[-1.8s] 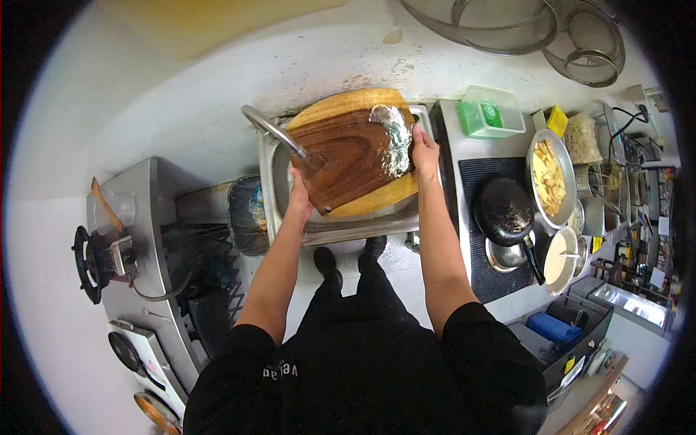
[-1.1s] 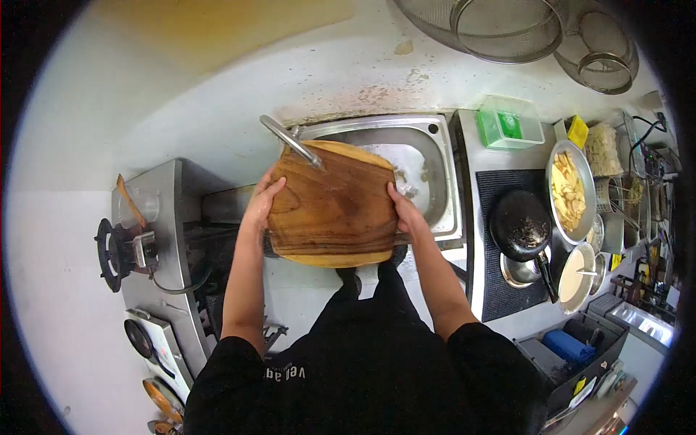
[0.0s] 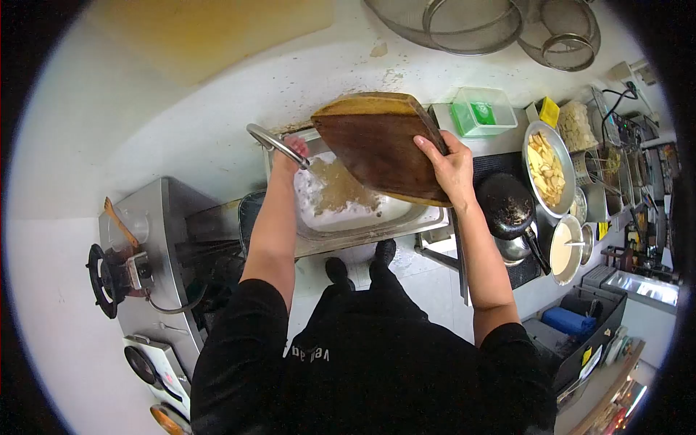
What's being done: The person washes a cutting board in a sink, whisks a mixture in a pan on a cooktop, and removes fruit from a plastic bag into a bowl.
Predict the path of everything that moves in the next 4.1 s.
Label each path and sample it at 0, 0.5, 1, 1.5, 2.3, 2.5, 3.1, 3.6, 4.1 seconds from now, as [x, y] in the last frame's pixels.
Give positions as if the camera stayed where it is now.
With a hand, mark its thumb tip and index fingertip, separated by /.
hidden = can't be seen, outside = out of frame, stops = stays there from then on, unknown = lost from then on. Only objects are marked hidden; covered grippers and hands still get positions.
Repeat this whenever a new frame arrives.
wooden cutting board: [383, 147] [414, 147] [468, 168] [495, 150] [549, 164] [547, 185] [547, 194] [547, 190] [546, 187]
black frying pan with scorched base: [506, 206] [506, 206] [506, 206] [506, 206] [494, 233] [495, 240] [507, 231] stops
upturned steel bowl: [513, 248] [513, 248] [513, 248] [513, 248] [511, 248] [512, 252] [511, 255] [506, 260] [504, 260]
left hand: [290, 137]/[296, 137] [275, 121]/[276, 122] [335, 137]/[346, 144] [457, 103]/[447, 88] [554, 138]/[545, 117] [555, 160]/[549, 139] [557, 174]/[552, 154] [557, 168]/[550, 151] [560, 156]/[552, 146]
right hand: [418, 141]/[424, 139] [460, 161]/[470, 155] [521, 197]/[523, 190] [551, 239]/[573, 200] [522, 277]/[530, 261] [522, 283]/[533, 266] [525, 275]/[541, 256] [519, 277]/[540, 255] [515, 278]/[531, 261]

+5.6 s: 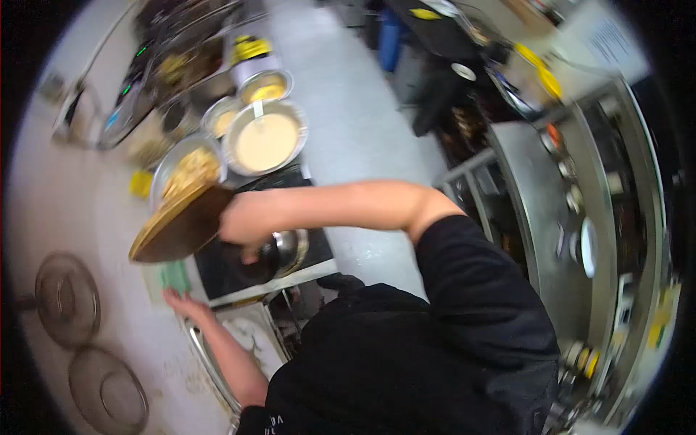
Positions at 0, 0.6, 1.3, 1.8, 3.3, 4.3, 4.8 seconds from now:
black-handled scissors: hidden [550, 342] [550, 342] [555, 336] [542, 272] [539, 203] [540, 204]
metal spoon: hidden [560, 359] [560, 359] [560, 359] [555, 265] [544, 192] [548, 194]
left hand: [166, 294]/[165, 290] [379, 319]/[350, 302] [540, 254]/[544, 242] [567, 255]/[569, 247] [545, 271]/[544, 273] [538, 207]/[535, 200] [569, 218]/[565, 205]
right hand: [255, 263]/[246, 237] [224, 290]/[221, 228] [560, 310]/[565, 306] [555, 333]/[556, 337] [558, 280]/[560, 274] [556, 357]/[559, 355] [587, 374]/[585, 377]

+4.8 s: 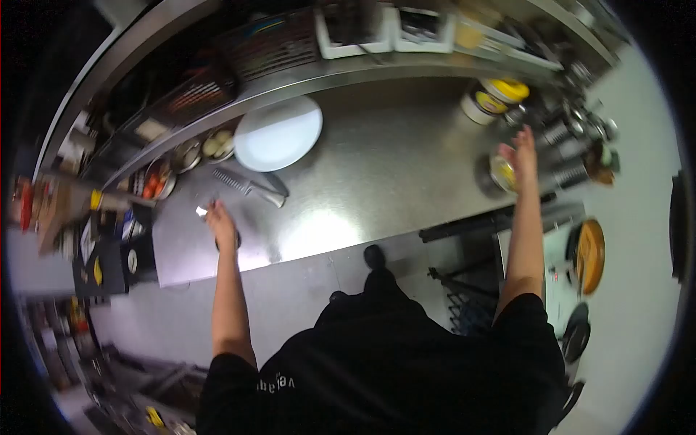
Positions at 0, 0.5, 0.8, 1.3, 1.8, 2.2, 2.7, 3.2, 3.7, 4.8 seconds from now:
white plate: [278, 133] [280, 138] [273, 134] [280, 129] [358, 98] [347, 97] [361, 85] stops
steel mixing bowl: hidden hidden [297, 148] [296, 152] [364, 115] [358, 104] [367, 101] stops
wire whisk: [585, 260] [585, 260] [585, 260] [585, 260] [585, 260] [585, 260] [588, 261] [593, 289] [590, 269] [590, 280]
left hand: [220, 204]/[209, 203] [257, 156]/[251, 160] [250, 153]/[250, 154] [260, 147]/[260, 147] [331, 113]/[332, 112] [337, 94]/[336, 97] [367, 148]/[358, 142] [556, 279]/[570, 266] [562, 277]/[569, 257] [562, 269]/[569, 253]
right hand: [520, 131]/[524, 127] [499, 89]/[498, 89] [353, 110]/[351, 120] [303, 120]/[307, 121] [376, 111]/[388, 105] [513, 168]/[512, 163] [580, 276]/[586, 279] [596, 299]/[597, 303] [589, 289]/[589, 285] [596, 295]/[596, 298]

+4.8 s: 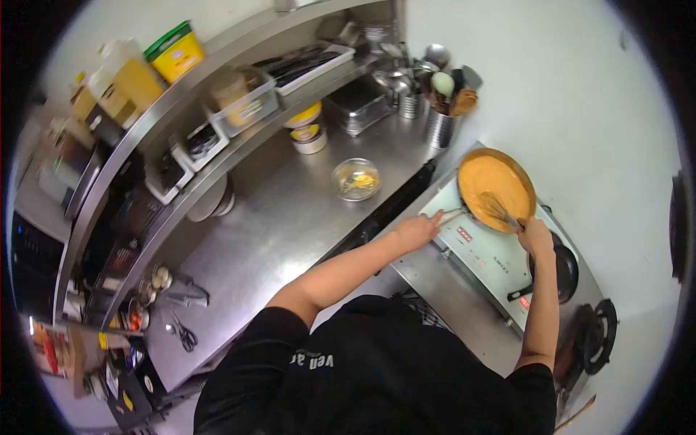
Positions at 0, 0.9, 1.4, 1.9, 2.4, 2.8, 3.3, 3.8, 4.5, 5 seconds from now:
wire whisk: [502, 213] [508, 195] [502, 213] [515, 206] [511, 205] [507, 205] [503, 204] [519, 206] [489, 191] [490, 189]
left hand: [437, 232]/[440, 211] [437, 231]/[440, 209] [436, 229]/[438, 209] [437, 230]/[440, 207] [416, 237]/[431, 216] [410, 239]/[423, 221] [441, 232]/[445, 208] [441, 226]/[450, 205] stops
right hand: [521, 222]/[526, 223] [517, 212]/[521, 209] [521, 227]/[522, 222] [523, 219]/[528, 221] [431, 136]/[438, 122] [393, 113]/[398, 97] [511, 230]/[514, 224] [530, 227]/[534, 226] [502, 204]/[505, 200] [494, 205]/[497, 203]

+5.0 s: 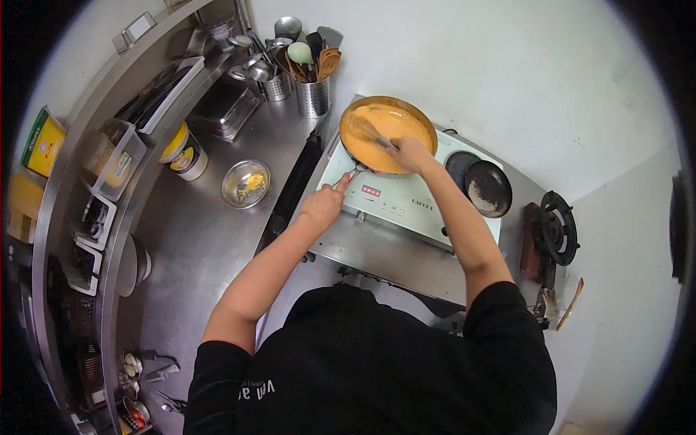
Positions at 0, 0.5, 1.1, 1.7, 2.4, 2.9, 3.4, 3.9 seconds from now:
wire whisk: [377, 137] [377, 147] [423, 153] [398, 150] [396, 153] [415, 140] [417, 150] [392, 136]
right hand: [387, 151]/[391, 148] [395, 159]/[397, 154] [445, 151]/[452, 150] [417, 164]/[415, 154] [421, 164]/[418, 154] [435, 151]/[433, 144] [440, 182]/[439, 165] [411, 154]/[408, 142]

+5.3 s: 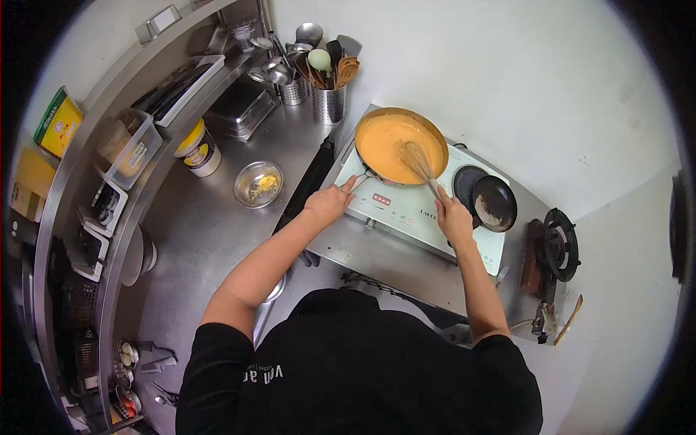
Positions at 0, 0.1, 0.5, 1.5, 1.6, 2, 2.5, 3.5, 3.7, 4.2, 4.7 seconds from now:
wire whisk: [422, 169] [421, 171] [399, 159] [400, 152] [408, 168] [417, 157] [390, 158] [392, 124] [401, 115] [431, 165] [420, 170]
right hand: [438, 203]/[439, 189] [437, 204]/[439, 191] [413, 178]/[412, 169] [419, 163]/[420, 159] [425, 170]/[426, 165] [435, 163]/[439, 161] [407, 166]/[407, 159] [408, 116]/[415, 111] [423, 105]/[432, 102] [448, 165]/[461, 159] [436, 177]/[437, 172]

